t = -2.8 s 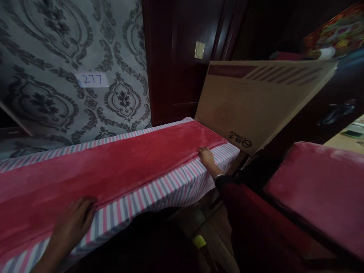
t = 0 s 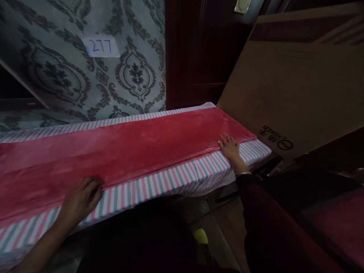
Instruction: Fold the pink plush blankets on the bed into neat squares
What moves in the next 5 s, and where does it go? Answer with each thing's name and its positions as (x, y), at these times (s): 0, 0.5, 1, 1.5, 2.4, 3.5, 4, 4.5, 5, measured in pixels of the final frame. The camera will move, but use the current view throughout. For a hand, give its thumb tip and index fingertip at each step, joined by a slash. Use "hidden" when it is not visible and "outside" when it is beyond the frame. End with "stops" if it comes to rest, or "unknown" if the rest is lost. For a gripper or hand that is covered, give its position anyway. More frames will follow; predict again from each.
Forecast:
long pink plush blanket: (122, 152) (125, 152) (129, 153) (135, 155) (127, 157) (121, 163) (122, 160) (117, 163) (120, 160)
left hand: (101, 186)/(103, 186) (101, 187)/(107, 183) (103, 189)/(106, 188) (104, 193)/(109, 191) (30, 223)/(41, 215) outside/(9, 223) (53, 214)/(64, 204) (52, 218)/(63, 211) outside
right hand: (219, 142)/(221, 137) (195, 157)/(189, 153) (197, 159)/(193, 157) (157, 177)/(154, 168) (158, 178)/(156, 169) (154, 178)/(152, 168) (96, 197)/(93, 193) (86, 199)/(88, 198) (66, 225)/(55, 212)

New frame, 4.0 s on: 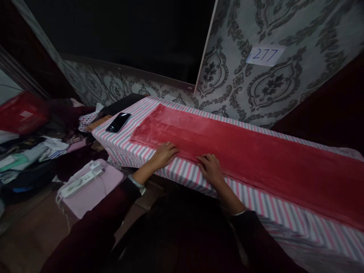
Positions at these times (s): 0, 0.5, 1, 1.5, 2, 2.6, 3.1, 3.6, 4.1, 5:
long pink plush blanket: (233, 149) (231, 149) (224, 147) (226, 149) (231, 149) (233, 149) (234, 150) (231, 149) (230, 148) hidden
left hand: (176, 154)/(180, 152) (175, 156)/(178, 156) (137, 136)/(135, 135) (136, 136)/(135, 134) (141, 130)/(135, 127) unknown
right hand: (199, 162)/(195, 157) (197, 159)/(193, 158) (177, 165)/(174, 153) (177, 165)/(174, 153) (175, 164)/(173, 151) (212, 161)/(209, 151) (228, 172)/(227, 161) stops

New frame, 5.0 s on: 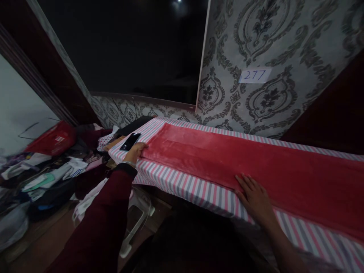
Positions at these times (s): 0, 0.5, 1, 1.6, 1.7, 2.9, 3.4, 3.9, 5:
long pink plush blanket: hidden hidden (239, 162) (241, 162) (242, 163) (239, 159) (234, 157) (236, 157) (234, 162)
right hand: (237, 188)/(235, 176) (238, 189)/(236, 177) (238, 189)/(236, 177) (237, 187)/(236, 174) (237, 187)/(235, 174) (279, 201)/(274, 197) (311, 210)/(302, 205) (306, 199)/(297, 196) (264, 186)/(264, 174)

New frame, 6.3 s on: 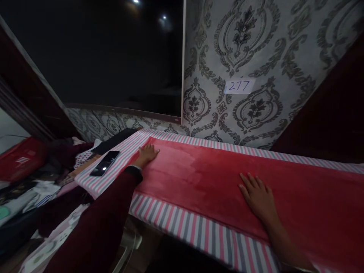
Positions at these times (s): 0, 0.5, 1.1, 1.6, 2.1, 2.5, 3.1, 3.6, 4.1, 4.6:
left hand: (159, 149)/(155, 145) (178, 151)/(178, 145) (177, 148)/(173, 144) (193, 177)/(190, 164) (176, 172)/(170, 163) (232, 203)/(228, 185) (213, 199)/(209, 182) (234, 182)/(232, 166) (193, 158)/(190, 151) (225, 164)/(224, 155)
right hand: (241, 185)/(240, 176) (243, 186)/(241, 176) (242, 183)/(241, 174) (242, 183)/(241, 174) (249, 184)/(245, 174) (264, 209)/(263, 194) (263, 209)/(261, 194) (248, 182)/(245, 171) (242, 185)/(239, 175) (242, 186)/(238, 175)

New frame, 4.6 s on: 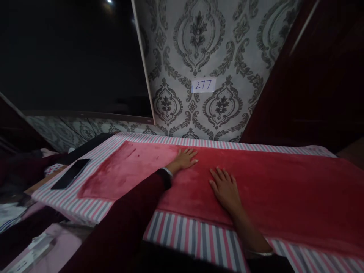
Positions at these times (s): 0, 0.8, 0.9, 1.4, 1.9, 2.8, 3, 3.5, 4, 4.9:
left hand: (198, 161)/(198, 153) (132, 149)/(132, 144) (132, 149)/(132, 144) (133, 166)/(134, 158) (129, 164)/(128, 157) (215, 195)/(212, 178) (196, 185)/(190, 169) (220, 173)/(216, 162) (212, 157)/(210, 149) (162, 157)/(158, 153)
right hand: (212, 180)/(210, 170) (215, 185)/(212, 174) (215, 184)/(212, 174) (214, 182)/(212, 172) (211, 178)/(211, 169) (244, 194)/(244, 182) (244, 194)/(243, 181) (244, 194)/(243, 181) (243, 195)/(242, 182) (244, 194)/(245, 182)

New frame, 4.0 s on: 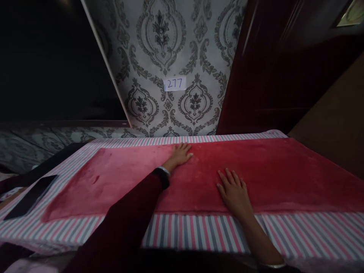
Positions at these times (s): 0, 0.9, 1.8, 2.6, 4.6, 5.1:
long pink plush blanket: (185, 174) (185, 174) (185, 174) (185, 174) (186, 176) (192, 177)
left hand: (191, 154)/(189, 146) (141, 161)/(138, 157) (168, 194)/(163, 179) (166, 192)/(162, 177) (67, 198)/(55, 205) (128, 167)/(129, 164)
right hand: (220, 183)/(218, 172) (220, 182)/(220, 171) (220, 182)/(220, 171) (243, 181)/(245, 170) unknown

